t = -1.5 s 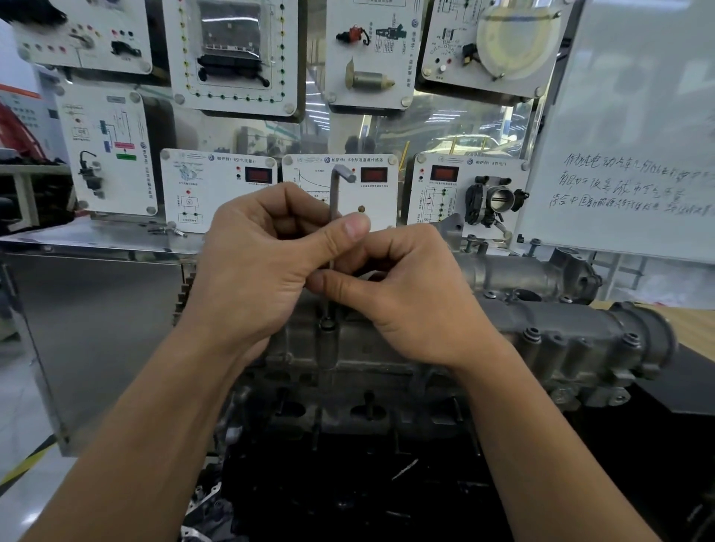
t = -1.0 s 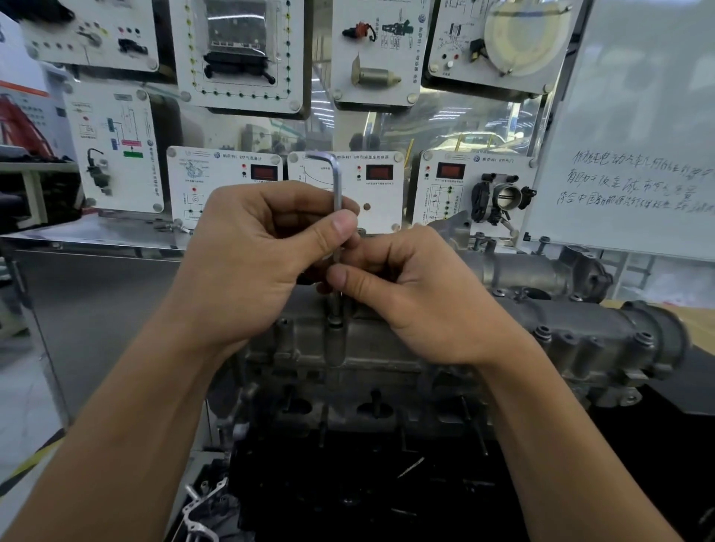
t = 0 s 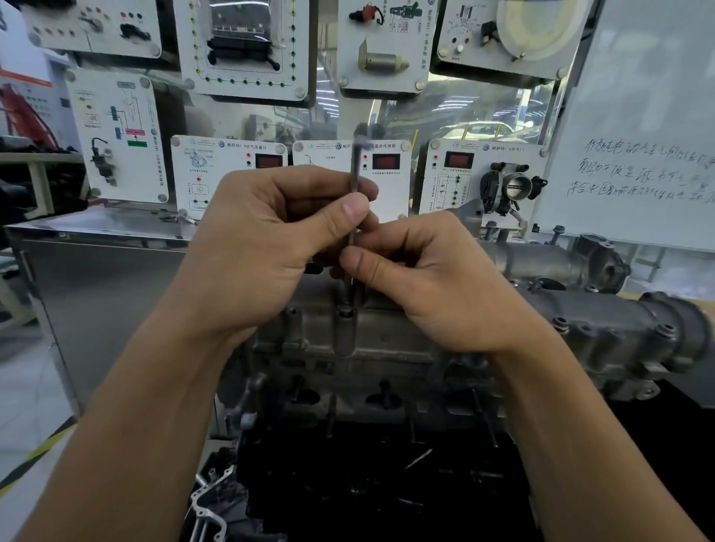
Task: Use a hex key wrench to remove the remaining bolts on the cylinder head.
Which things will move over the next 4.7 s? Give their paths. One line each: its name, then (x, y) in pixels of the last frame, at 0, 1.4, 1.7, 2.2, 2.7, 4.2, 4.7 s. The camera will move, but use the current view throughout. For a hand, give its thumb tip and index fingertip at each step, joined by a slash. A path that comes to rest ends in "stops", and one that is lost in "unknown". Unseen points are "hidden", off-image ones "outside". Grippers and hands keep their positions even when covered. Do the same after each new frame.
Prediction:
silver L-shaped hex key: (353, 212) (353, 209) (349, 213) (348, 205) (357, 206) (348, 202) (358, 198)
left hand: (365, 201)/(378, 188) (397, 193)/(356, 189) (345, 175)/(380, 160) (395, 179)/(351, 190) (373, 180)/(381, 173) (360, 180)/(385, 178) (370, 167)/(383, 175)
right hand: (343, 251)/(339, 271) (339, 253)/(342, 262) (347, 244)/(335, 264) (338, 251)/(332, 258) (338, 249)/(341, 267) (351, 236)/(333, 260) (347, 241)/(333, 247)

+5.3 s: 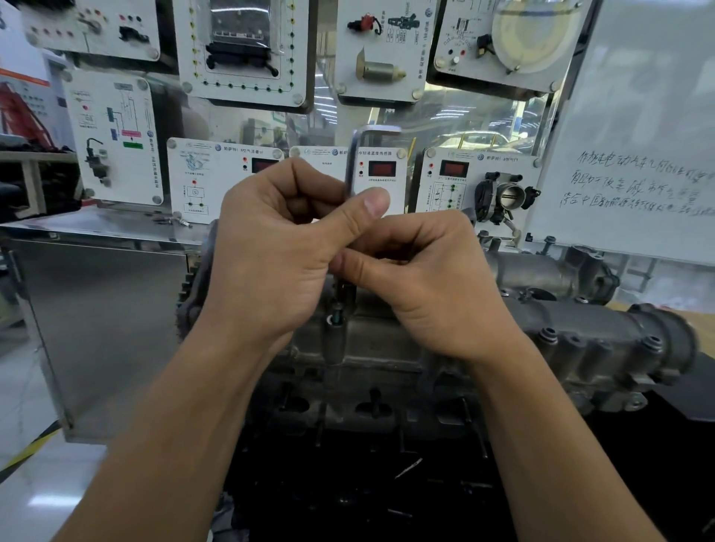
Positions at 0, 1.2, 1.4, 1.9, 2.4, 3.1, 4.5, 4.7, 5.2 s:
silver L-shaped hex key: (346, 207) (341, 200) (355, 205) (351, 204) (457, 199) (467, 232) (452, 233) (464, 238) (454, 236)
left hand: (390, 199)/(351, 205) (337, 181)/(372, 174) (371, 194)/(364, 177) (346, 183)/(390, 184) (475, 198)/(481, 187) (504, 230)/(486, 221) (460, 151)/(465, 131) (451, 154)/(451, 132) (514, 145)/(517, 138)
right hand: (330, 253)/(335, 259) (342, 253)/(320, 265) (323, 262)/(329, 269) (352, 240)/(333, 265) (436, 234)/(421, 246) (431, 271)/(443, 292) (437, 269)/(441, 305) (440, 271)/(434, 300) (439, 271)/(429, 295)

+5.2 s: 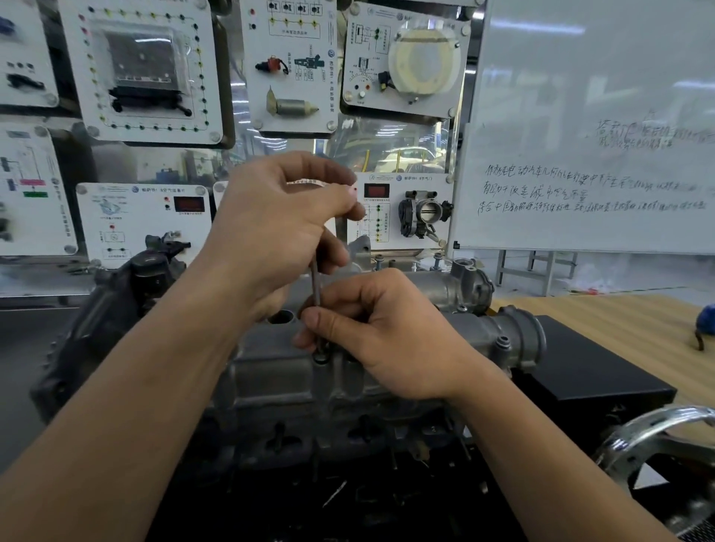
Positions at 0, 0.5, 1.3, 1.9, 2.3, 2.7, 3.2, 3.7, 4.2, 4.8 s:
left hand: (353, 191)/(353, 186) (312, 210)/(305, 161) (344, 180)/(342, 160) (319, 270)/(346, 260) (320, 269)/(350, 246) (325, 271)/(339, 251) (344, 265)/(326, 249) (329, 260)/(345, 247) (368, 255)/(314, 259) (337, 261)/(339, 246)
right hand: (309, 306)/(305, 329) (308, 311)/(304, 335) (310, 308)/(309, 326) (308, 315)/(319, 318) (312, 311)/(317, 319) (318, 304)/(313, 323) (306, 305)/(321, 321) (317, 298)/(309, 322) (308, 308)/(318, 318) (308, 307)/(316, 321)

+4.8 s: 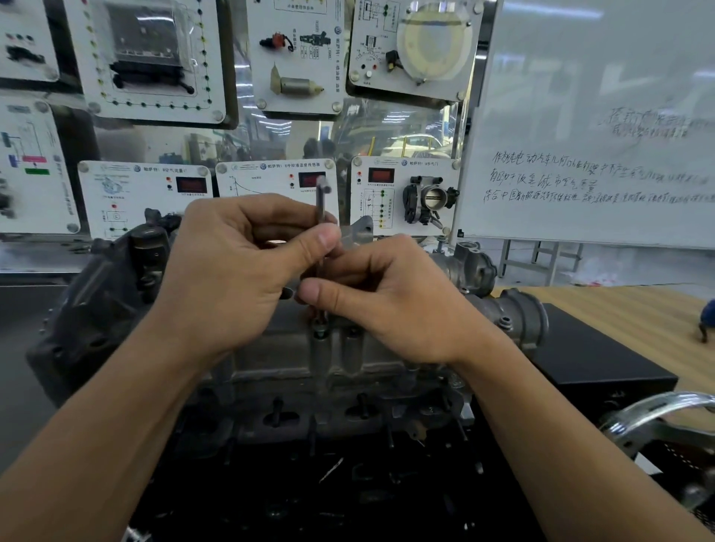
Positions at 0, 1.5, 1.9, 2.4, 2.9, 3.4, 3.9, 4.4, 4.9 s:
silver L-shaped hex key: (321, 244) (316, 234) (318, 237) (313, 230) (320, 234) (326, 228) (327, 229) (318, 226) (328, 229)
left hand: (338, 230)/(340, 216) (368, 229)/(316, 230) (326, 226)/(349, 204) (373, 220)/(309, 233) (329, 234)/(343, 208) (359, 235)/(334, 207) (340, 236)/(353, 222) (356, 236)/(340, 228) (348, 226)/(353, 217)
right hand: (307, 279)/(316, 295) (311, 288)/(314, 285) (322, 276)/(308, 287) (316, 272)/(325, 272) (326, 274)/(312, 282) (313, 276)/(316, 278) (309, 275)/(308, 291) (311, 274)/(317, 282) (314, 272)/(313, 288)

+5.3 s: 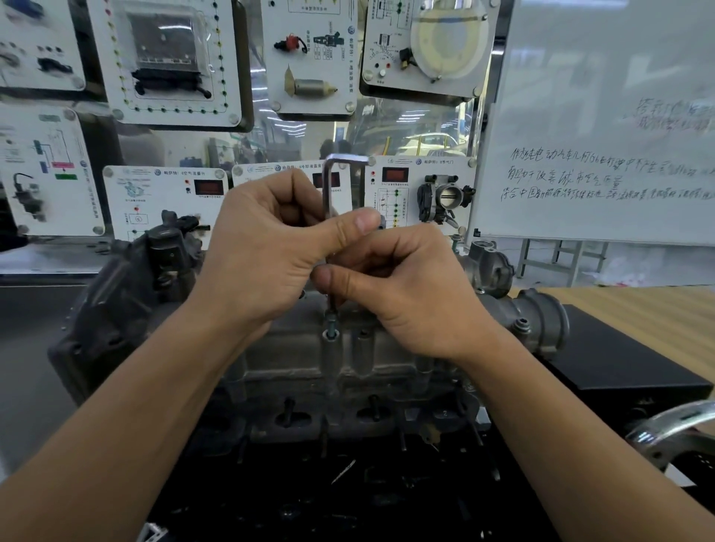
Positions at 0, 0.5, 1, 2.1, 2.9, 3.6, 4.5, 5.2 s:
silver L-shaped hex key: (328, 226) (332, 234) (332, 230) (336, 226) (324, 230) (332, 236) (450, 240) (448, 247)
left hand: (375, 218)/(332, 223) (344, 227)/(364, 222) (340, 210)/(357, 223) (345, 224)/(351, 223) (349, 220)/(349, 220) (347, 225)/(336, 209) (476, 214)/(474, 230) (462, 219)/(470, 220)
right hand: (321, 275)/(331, 279) (321, 273)/(325, 298) (327, 271)/(317, 287) (325, 282)/(317, 302) (339, 281)/(314, 282) (334, 272)/(311, 278) (436, 275)/(421, 286) (429, 284)/(416, 292)

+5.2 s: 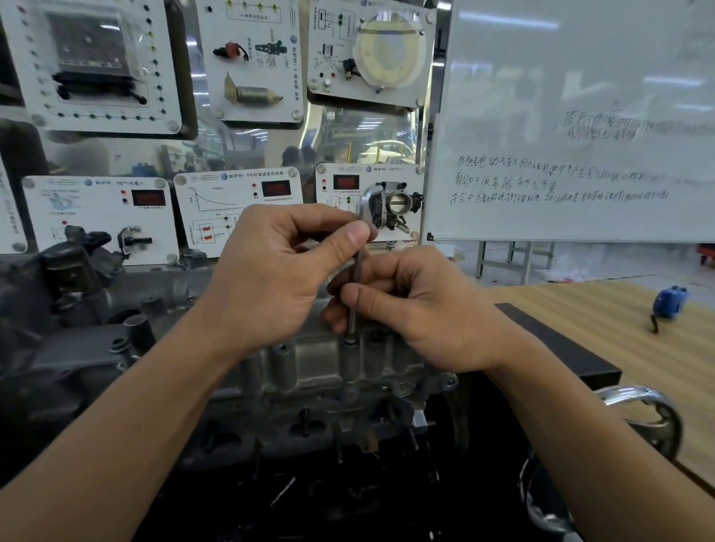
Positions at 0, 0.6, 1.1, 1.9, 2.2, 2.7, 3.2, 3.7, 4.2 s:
silver L-shaped hex key: (359, 255) (353, 256) (358, 250) (358, 248) (358, 248) (356, 248) (358, 241) (359, 247) (364, 238)
left hand: (365, 227)/(376, 228) (365, 230)/(385, 227) (375, 235)/(377, 224) (366, 235)/(384, 227) (394, 238)/(362, 233) (362, 244)/(384, 224) (387, 248)/(362, 240) (362, 238)/(379, 214) (391, 244)/(360, 231)
right hand: (347, 292)/(334, 301) (345, 281)/(343, 300) (337, 284)/(348, 297) (350, 275)/(336, 292) (343, 283)/(341, 290) (353, 282)/(336, 299) (334, 296)/(348, 294) (354, 280)/(335, 295) (341, 287)/(354, 294)

